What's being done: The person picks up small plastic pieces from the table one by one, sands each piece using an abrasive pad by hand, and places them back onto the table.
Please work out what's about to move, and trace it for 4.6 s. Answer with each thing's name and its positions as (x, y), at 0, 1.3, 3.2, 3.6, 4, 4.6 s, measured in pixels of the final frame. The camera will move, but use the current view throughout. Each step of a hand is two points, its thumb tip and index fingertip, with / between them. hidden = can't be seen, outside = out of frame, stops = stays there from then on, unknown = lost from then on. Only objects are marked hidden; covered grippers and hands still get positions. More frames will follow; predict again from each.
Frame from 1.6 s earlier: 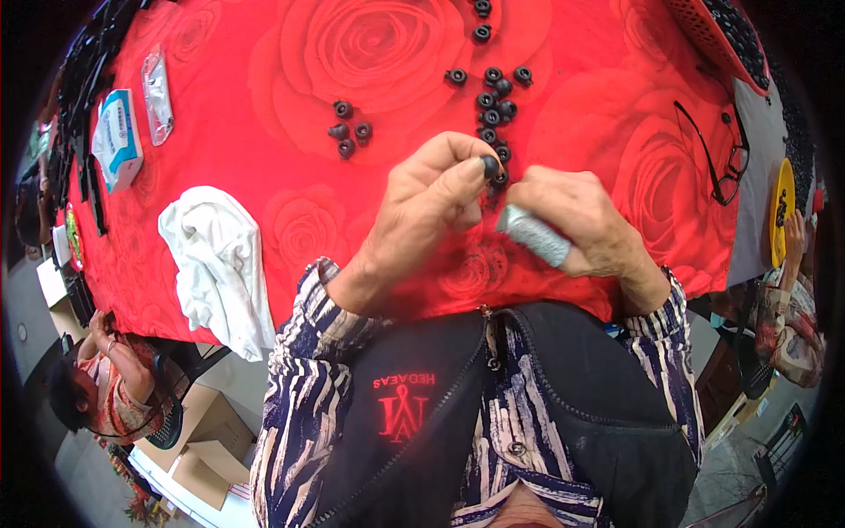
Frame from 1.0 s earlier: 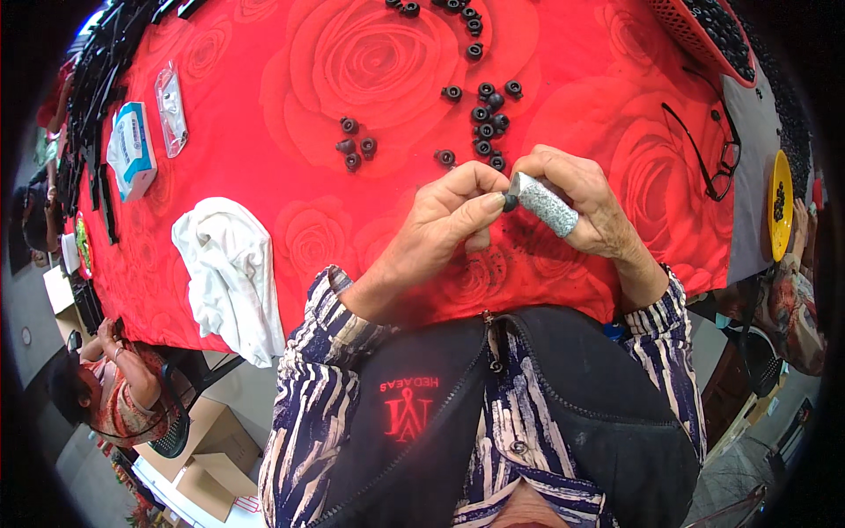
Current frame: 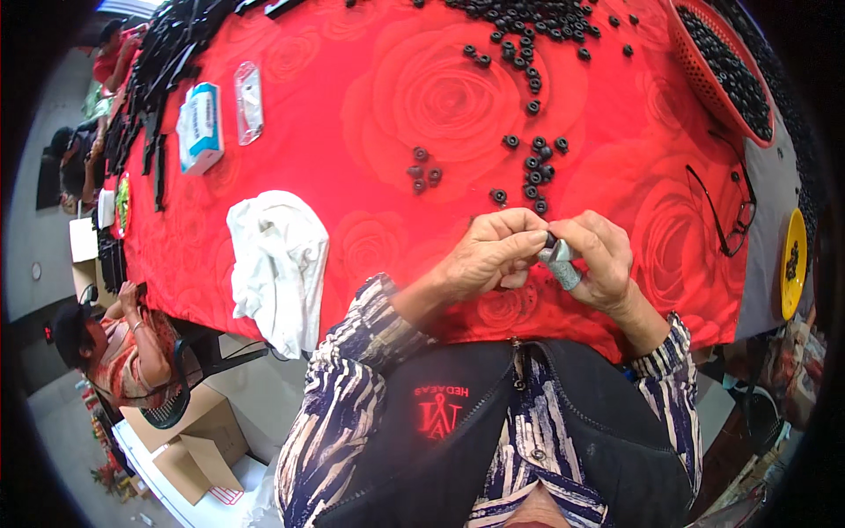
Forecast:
small black plastic cap: (549, 240) (399, 170) stops
small black plastic cap: (498, 195) (492, 180) (520, 347) (531, 337) stops
small metal scraping blade: (560, 251) (559, 203) (560, 332) (549, 325) (549, 319) (547, 316)
left hand: (537, 232)/(543, 240) (498, 194)/(489, 176) (503, 352)/(526, 336) (517, 342)/(534, 324) (515, 333)/(535, 316) (518, 331)/(533, 323)
right hand: (547, 252)/(555, 227) (552, 209)/(555, 193) (556, 352)/(553, 322) (548, 345)/(550, 313) (552, 331)/(550, 308) (550, 339)/(548, 305)

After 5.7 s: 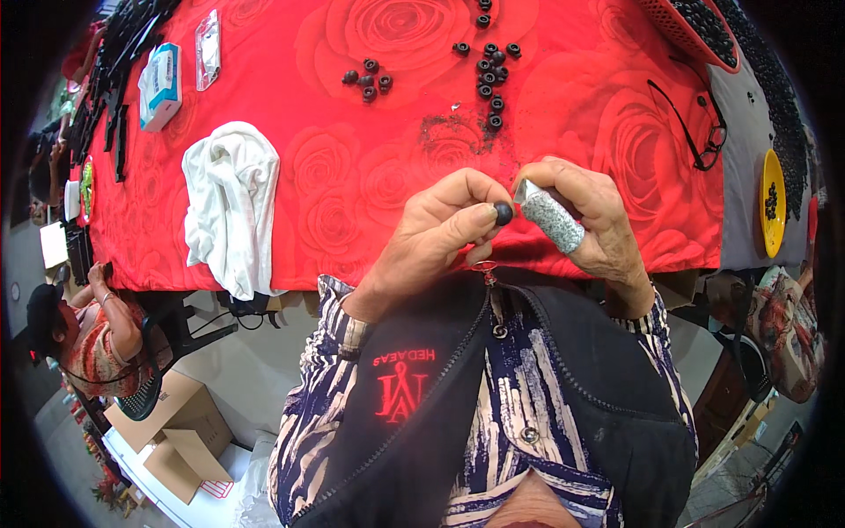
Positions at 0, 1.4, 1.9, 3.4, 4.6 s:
small metal scraping blade: (524, 191) (516, 198) (515, 199) (519, 203) (515, 209)

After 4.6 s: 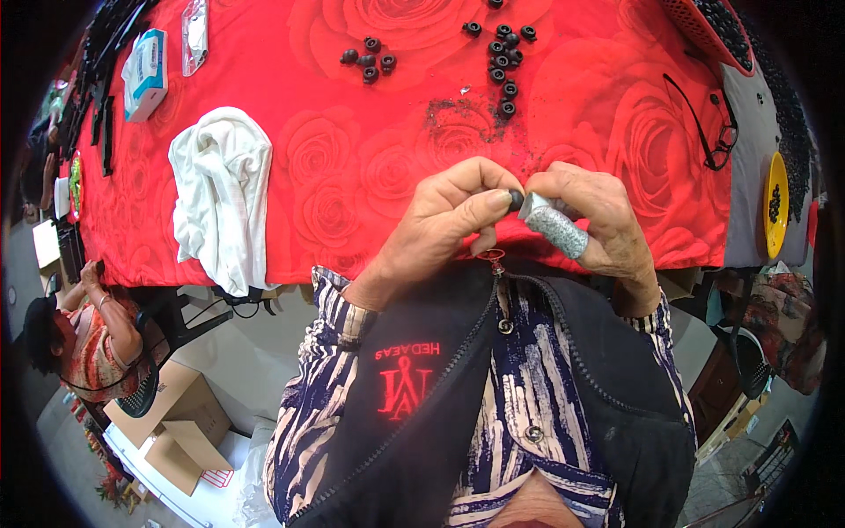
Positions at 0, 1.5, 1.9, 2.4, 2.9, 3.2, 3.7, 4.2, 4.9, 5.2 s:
small black plastic cap: (515, 199) (509, 211) (507, 224) (510, 234) (517, 221) (523, 226) (525, 235) (521, 221) (514, 221) (514, 221)
small metal scraping blade: (529, 206) (545, 285) (551, 289) (556, 277) (560, 227) (576, 245) (575, 259) (562, 284) (527, 207) (527, 207)
left hand: (507, 197)/(516, 197) (488, 206)/(507, 211) (487, 223)/(504, 214) (493, 227)/(508, 220) (504, 233)/(507, 216) (495, 226)/(507, 206) (509, 231)/(529, 228) (502, 215)/(527, 211) (492, 214)/(517, 207) (494, 216)/(518, 210)
right hand: (539, 227)/(533, 195) (512, 236)/(521, 222) (516, 260)/(531, 234) (507, 256)/(522, 227) (513, 236)/(519, 208) (514, 246)/(525, 216) (518, 268)/(524, 235) (522, 257)/(540, 229) (532, 225)/(528, 194) (534, 228)/(528, 196)

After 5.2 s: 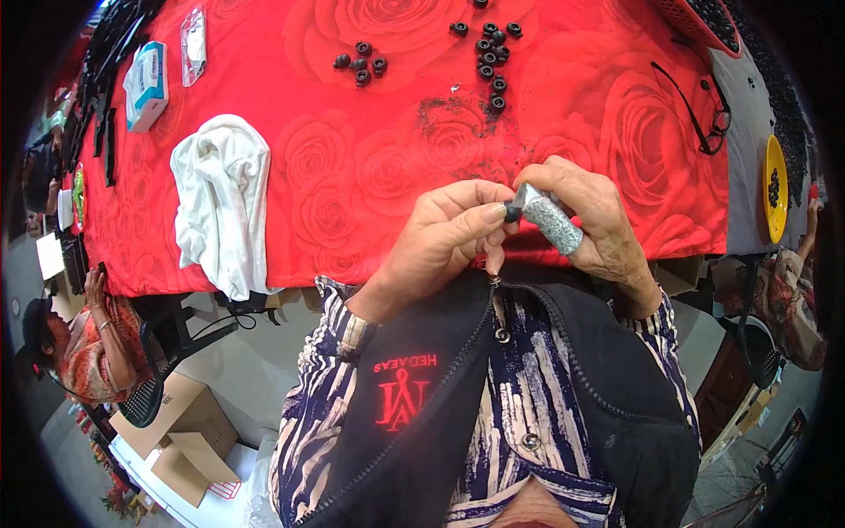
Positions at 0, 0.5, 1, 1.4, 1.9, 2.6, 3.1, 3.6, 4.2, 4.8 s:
small black plastic cap: (511, 211) (509, 208) (508, 205) (508, 202) (505, 200) (505, 201) (495, 182) (496, 194) (400, 114) (328, 66)
small metal scraping blade: (523, 197) (521, 195) (520, 193) (520, 190) (517, 189) (516, 191) (519, 206) (524, 238) (545, 183) (549, 181)
left hand: (491, 206)/(514, 200) (488, 201)/(511, 195) (489, 201)/(510, 194) (488, 197)/(509, 191) (488, 195)/(508, 190) (486, 194)/(507, 188) (479, 176)/(499, 179) (481, 185)/(504, 189) (350, 103)/(343, 94) (504, 114)/(482, 93)
right hand: (531, 218)/(524, 185) (528, 214)/(520, 186) (526, 215)/(520, 183) (526, 212)/(518, 181) (527, 208)/(518, 179) (527, 209)/(519, 177) (521, 229)/(517, 193) (494, 227)/(505, 179) (516, 162)/(529, 149) (529, 159)/(536, 145)

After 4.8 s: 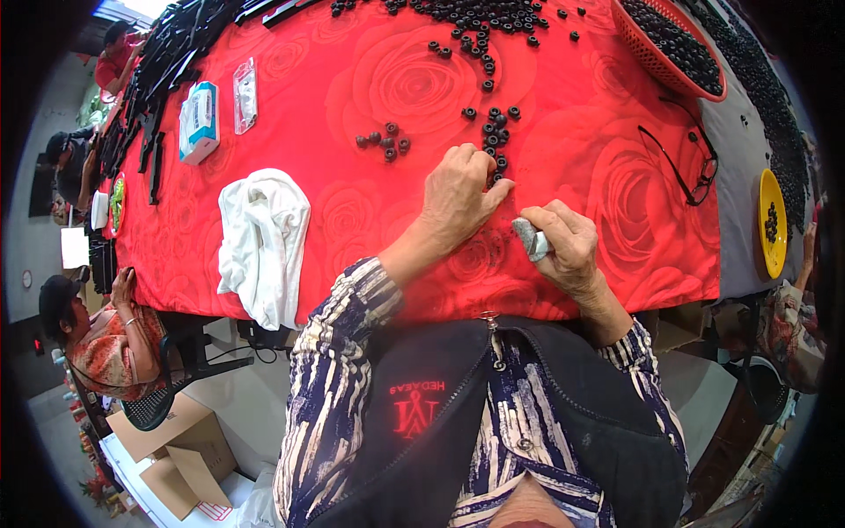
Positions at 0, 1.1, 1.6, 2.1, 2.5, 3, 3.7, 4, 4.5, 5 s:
small black plastic cap: (495, 178) hidden (513, 283) (509, 253) (509, 261) (514, 260) (515, 264) (514, 261) (508, 247) (509, 260)
small metal scraping blade: (539, 244) (526, 285) (547, 294) (548, 292) (548, 259) (525, 249) (526, 254) (523, 255) (523, 259) (542, 304)
left hand: (505, 186)/(487, 168) (499, 261)/(504, 257) (504, 281)/(513, 284) (503, 253)/(520, 252) (497, 264)/(516, 258) (502, 263)/(518, 252) (504, 264)/(520, 256) (497, 256)/(514, 254) (492, 246)/(511, 245) (498, 256)/(518, 256)
right hand: (523, 226)/(527, 214) (508, 279)/(505, 252) (508, 298)/(509, 269) (510, 277)/(516, 243) (518, 291)/(530, 235) (528, 262)/(526, 236) (532, 270)/(527, 243) (528, 278)/(523, 253) (507, 267)/(510, 234) (509, 280)/(519, 254)

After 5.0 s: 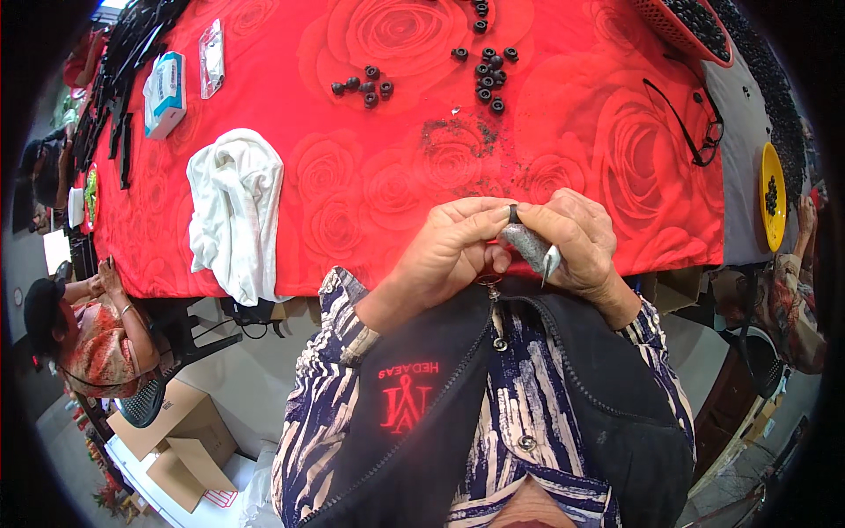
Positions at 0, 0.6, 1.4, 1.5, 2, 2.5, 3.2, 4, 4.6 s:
small black plastic cap: (514, 213) (512, 222) (509, 219) (509, 217) (501, 198) (507, 201) (506, 203) (510, 233) (508, 205)
small metal scraping blade: (551, 263) (525, 207) (522, 205) (522, 203) (541, 198) (536, 243) (544, 206) (544, 235) (543, 256)
left hand: (498, 209)/(520, 209) (491, 221)/(513, 210) (492, 215)/(510, 207) (491, 214)/(509, 206) (483, 195)/(502, 191) (492, 202)/(510, 203) (488, 215)/(496, 190) (498, 223)/(512, 227) (491, 203)/(510, 203)
right hand: (512, 236)/(524, 205) (530, 224)/(528, 195) (531, 222)/(525, 196) (530, 222)/(525, 195) (514, 218)/(526, 180) (506, 229)/(517, 194) (509, 216)/(512, 198) (509, 249)/(510, 217) (509, 227)/(519, 201)

